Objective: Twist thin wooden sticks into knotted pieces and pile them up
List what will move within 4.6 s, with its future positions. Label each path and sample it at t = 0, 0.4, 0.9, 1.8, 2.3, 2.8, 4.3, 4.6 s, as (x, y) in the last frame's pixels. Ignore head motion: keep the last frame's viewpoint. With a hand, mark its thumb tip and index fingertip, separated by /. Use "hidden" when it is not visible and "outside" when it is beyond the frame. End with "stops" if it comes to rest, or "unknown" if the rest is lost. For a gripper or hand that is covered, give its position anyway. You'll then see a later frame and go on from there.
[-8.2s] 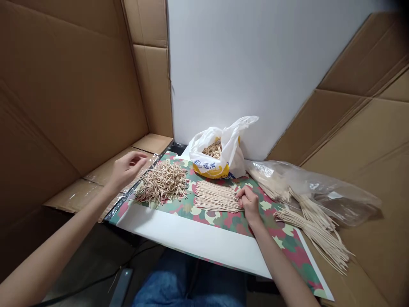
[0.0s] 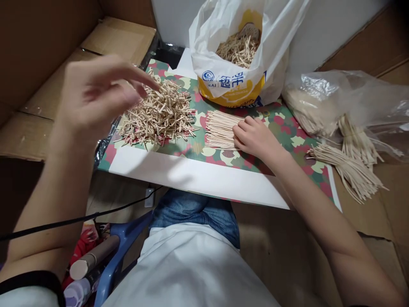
thin wooden stick: hidden hidden hidden (237, 138) (235, 126) (236, 125) (237, 121) (236, 120)
left hand: (159, 95)/(166, 95) (222, 113)/(218, 109) (220, 121)/(217, 120) (225, 133)/(223, 138) (230, 125)/(227, 130) (241, 120)/(244, 124) (237, 119)/(244, 120) (238, 117)/(241, 119)
right hand: (237, 135)/(238, 135) (236, 129)/(236, 130) (239, 126)/(240, 128) (242, 139)/(244, 141) (241, 130)/(241, 135) (233, 129)/(224, 127) (235, 127)/(230, 129) (235, 125)/(230, 130)

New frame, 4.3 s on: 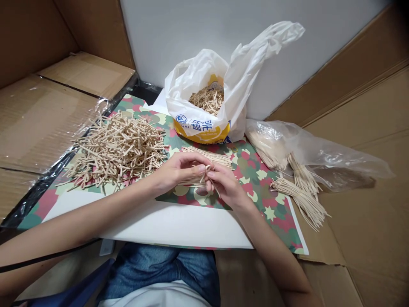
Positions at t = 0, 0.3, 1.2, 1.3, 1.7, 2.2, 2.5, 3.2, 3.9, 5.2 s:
thin wooden stick: (208, 169) (207, 168) (208, 171) (208, 174) (207, 170) (208, 170) (208, 171) (206, 179) (203, 184) (205, 177)
left hand: (208, 169)/(214, 170) (208, 168)/(211, 170) (209, 170)/(212, 171) (208, 169)/(211, 170) (199, 159)/(196, 161) (208, 176)/(207, 179) (208, 176)/(208, 179) (207, 177)/(204, 179) (207, 180)/(206, 185) (207, 174)/(202, 177)
right hand: (206, 173)/(202, 175) (206, 171)/(202, 175) (207, 173)/(205, 175) (207, 172)/(205, 175) (216, 175)/(216, 181) (211, 171)/(211, 177) (210, 172)/(210, 177) (209, 179)/(210, 185) (207, 181)/(212, 186) (209, 175)/(210, 177)

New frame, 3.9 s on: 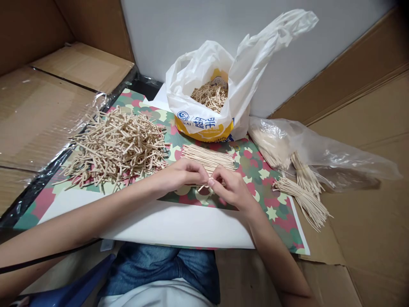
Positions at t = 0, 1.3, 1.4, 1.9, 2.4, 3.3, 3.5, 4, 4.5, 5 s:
thin wooden stick: (206, 184) (207, 177) (207, 177) (210, 177) (211, 175) (212, 177) (213, 179) (207, 177) (206, 182) (211, 171)
left hand: (209, 180)/(208, 185) (210, 174)/(205, 177) (211, 174)/(205, 177) (213, 176)/(208, 177) (215, 174)/(210, 178) (208, 176)/(212, 173) (208, 178)/(213, 176) (211, 168)/(206, 170) (211, 172)/(207, 176) (213, 169)/(209, 170)
right hand: (210, 181)/(215, 186) (212, 175)/(212, 177) (210, 177)/(211, 179) (212, 178)/(213, 180) (215, 176)/(217, 181) (213, 177)/(215, 180) (212, 179)/(216, 181) (210, 181)/(213, 187) (209, 180)/(211, 185) (210, 173)/(207, 172)

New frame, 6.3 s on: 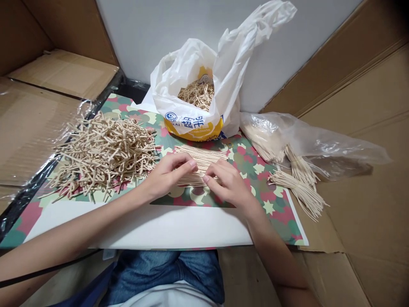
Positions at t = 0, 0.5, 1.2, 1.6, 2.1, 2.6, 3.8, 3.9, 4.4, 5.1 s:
thin wooden stick: (203, 176) (203, 184) (203, 195) (197, 210) (194, 215) (194, 205) (58, 117) hidden hidden hidden
left hand: (199, 166)/(195, 176) (197, 179)/(191, 183) (196, 198)/(197, 199) (188, 211)/(193, 215) (185, 212)/(181, 220) (186, 204)/(192, 206) (69, 130)/(76, 120) (54, 117)/(62, 101) (184, 170)/(183, 172) (192, 175)/(190, 180)
right hand: (206, 177)/(208, 185) (219, 177)/(215, 186) (203, 200)/(211, 209) (200, 216)/(212, 218) (201, 220)/(213, 223) (200, 210)/(208, 213) (215, 168)/(212, 171) (219, 166)/(215, 168) (224, 156)/(220, 154) (208, 177)/(208, 180)

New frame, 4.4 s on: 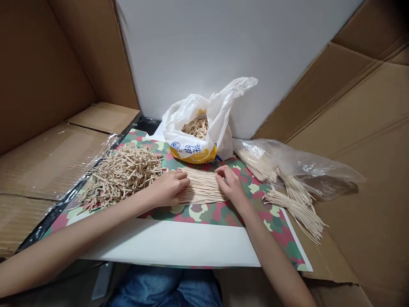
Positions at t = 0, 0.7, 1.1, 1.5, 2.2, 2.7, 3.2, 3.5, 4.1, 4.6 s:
thin wooden stick: hidden (197, 196) (197, 200) (198, 194) (196, 190) (195, 189) (189, 198) (187, 194) (203, 214) (195, 201)
left hand: (185, 188)/(184, 189) (191, 191)/(190, 195) (194, 199)/(193, 203) (196, 193)/(198, 192) (196, 190)/(195, 189) (196, 190)/(195, 188) (196, 187)/(194, 186) (190, 177)/(194, 187) (190, 181)/(189, 206) (189, 200)/(187, 208)
right hand: (218, 175)/(215, 174) (205, 193)/(205, 195) (202, 201)/(203, 204) (201, 196)/(203, 204) (198, 196)/(199, 206) (199, 195)/(196, 202) (193, 198)/(192, 205) (191, 208)/(195, 213) (199, 214)/(205, 217) (199, 206)/(203, 210)

